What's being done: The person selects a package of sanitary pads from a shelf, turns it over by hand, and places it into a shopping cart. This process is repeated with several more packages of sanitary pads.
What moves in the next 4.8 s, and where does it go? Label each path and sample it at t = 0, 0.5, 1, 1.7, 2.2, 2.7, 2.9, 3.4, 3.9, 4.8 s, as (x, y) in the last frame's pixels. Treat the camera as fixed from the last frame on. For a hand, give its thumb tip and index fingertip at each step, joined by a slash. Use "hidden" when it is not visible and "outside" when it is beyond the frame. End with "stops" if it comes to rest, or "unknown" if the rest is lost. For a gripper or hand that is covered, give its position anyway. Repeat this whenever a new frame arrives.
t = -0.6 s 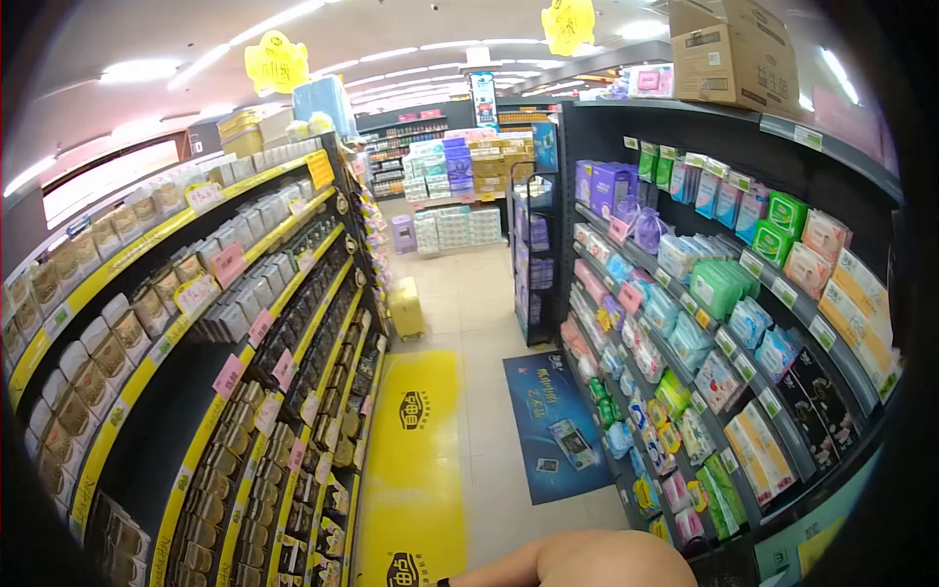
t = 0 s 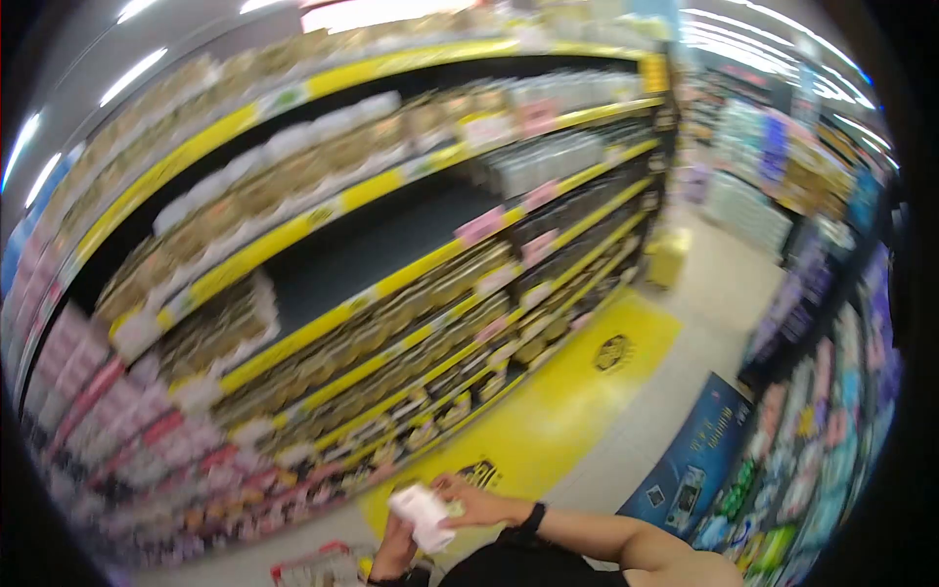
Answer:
gold and white sanitary pad package: (421, 517) (428, 488) (442, 530) outside outside outside outside hidden hidden hidden
gold and white sanitary pad package: (249, 318) (249, 318) (249, 318) (249, 318) (249, 318) (249, 318) (249, 318) (250, 324) (311, 363) (349, 349)
left hand: (413, 516)/(414, 491) (413, 496)/(391, 483) (425, 525)/(395, 521) outside outside outside outside outside (312, 475)/(306, 472) (351, 373)/(327, 310)
right hand: (439, 524)/(427, 499) (446, 467)/(427, 450) (436, 511)/(430, 517) (441, 539)/(436, 528) outside/(391, 575) (325, 534)/(317, 523) (271, 445)/(259, 428) (256, 340)/(241, 307) (313, 363)/(311, 333) (354, 383)/(364, 331)

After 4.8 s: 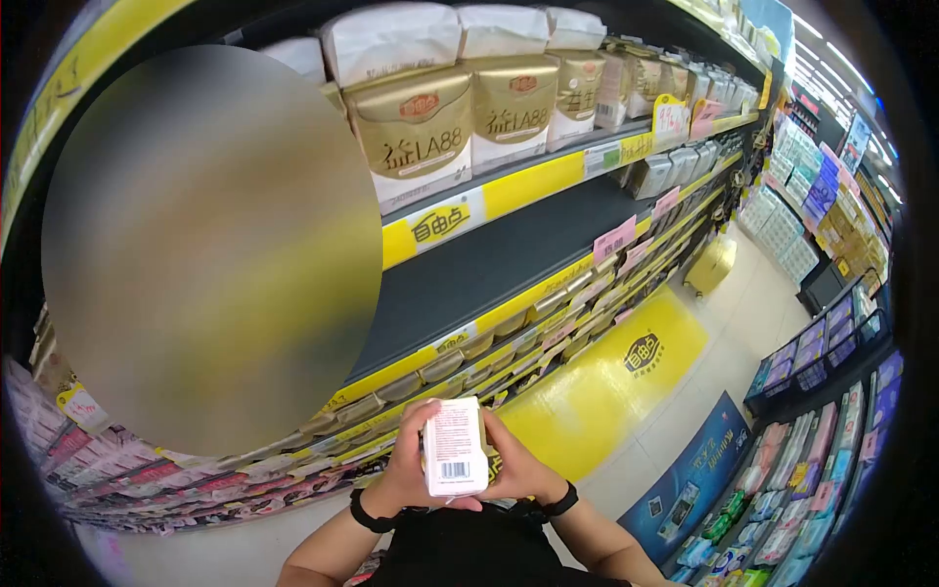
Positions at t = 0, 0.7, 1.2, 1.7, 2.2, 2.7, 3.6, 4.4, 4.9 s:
gold and white sanitary pad package: (456, 446) (460, 415) (411, 418) (423, 411) (424, 405) (403, 427) (403, 568) outside hidden
left hand: (482, 507)/(436, 408) (477, 445)/(421, 366) (425, 432)/(353, 379) (432, 430)/(371, 371) (428, 426)/(374, 362) (415, 444)/(361, 399) outside outside outside
right hand: (465, 496)/(472, 406) (450, 447)/(451, 358) (413, 440)/(392, 380) (424, 432)/(412, 370) (427, 426)/(419, 364) (415, 450)/(383, 398) (429, 571)/(379, 541) outside outside

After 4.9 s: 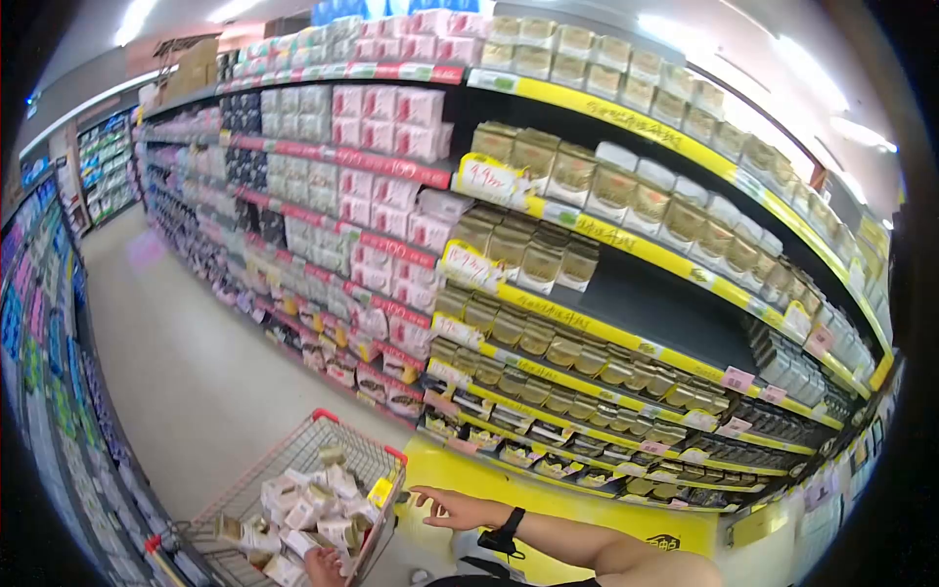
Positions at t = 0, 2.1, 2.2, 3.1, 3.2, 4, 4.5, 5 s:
gold and white sanitary pad package: (578, 266) hidden hidden hidden (577, 368) (576, 365) (579, 380) (574, 380)

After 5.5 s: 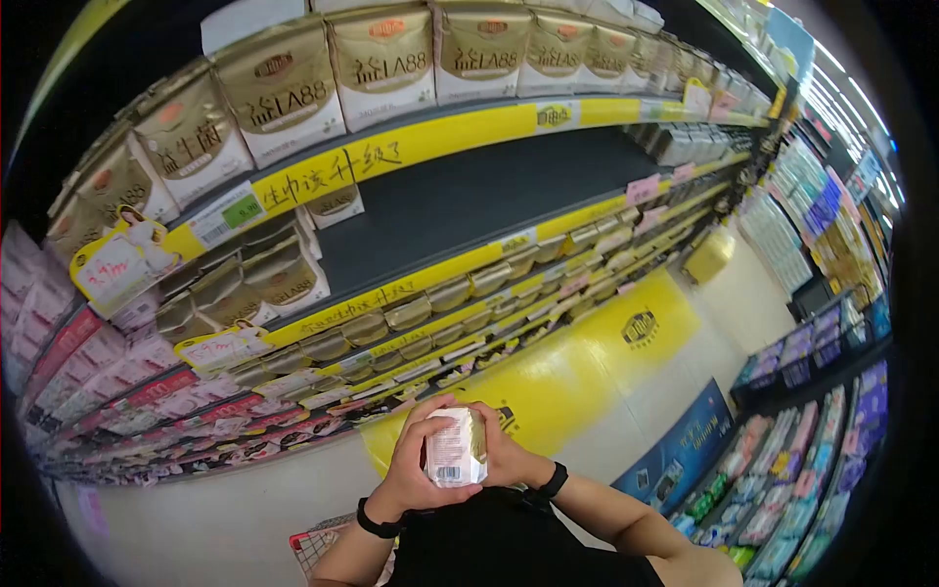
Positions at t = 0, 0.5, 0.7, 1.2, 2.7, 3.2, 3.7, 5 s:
gold and white sanitary pad package: (455, 446) (511, 429) (528, 422) (525, 438) (451, 572) outside outside hidden
left hand: (481, 487)/(453, 420) (556, 464)/(515, 397) (581, 458)/(536, 387) (573, 443)/(526, 400) (478, 582)/(419, 566) outside outside (369, 443)/(386, 438)
right hand: (454, 482)/(468, 402) (505, 465)/(501, 390) (522, 462)/(510, 384) (535, 473)/(494, 412) (452, 559)/(424, 547) outside outside (353, 241)/(341, 204)

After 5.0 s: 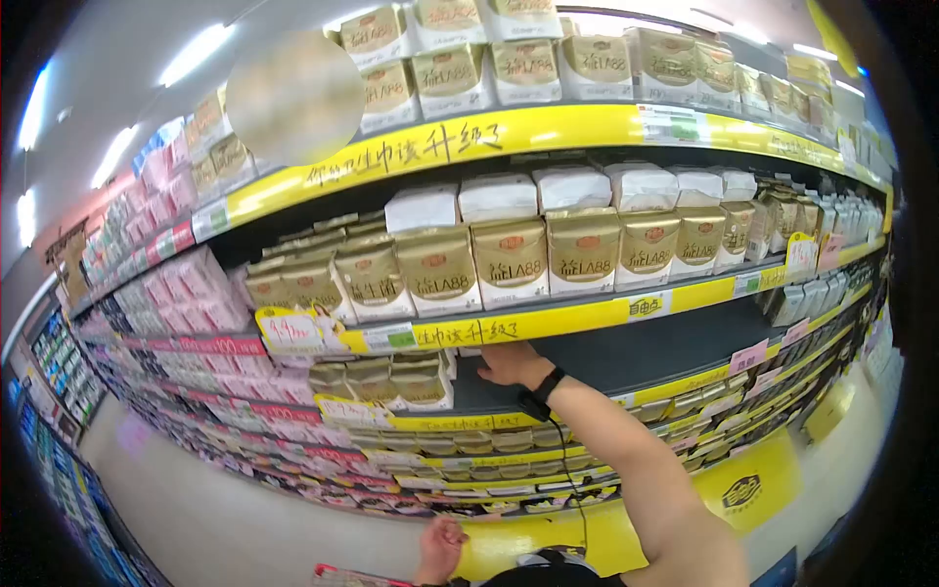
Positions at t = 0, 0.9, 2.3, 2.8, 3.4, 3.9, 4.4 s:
gold and white sanitary pad package: (477, 351) (476, 526) (377, 543) (378, 537) (386, 534) (410, 540) (452, 541)
left hand: (433, 521)/(448, 524) (413, 546)/(425, 535) (381, 571)/(358, 518) (387, 569)/(363, 514) (404, 565)/(373, 508) (403, 564)/(383, 521) (432, 579)/(424, 532)
right hand: (482, 373)/(480, 342) (501, 526)/(501, 510) (390, 571)/(394, 511) (399, 564)/(396, 511) (409, 563)/(404, 517) (436, 566)/(447, 516) (457, 539)/(473, 518)

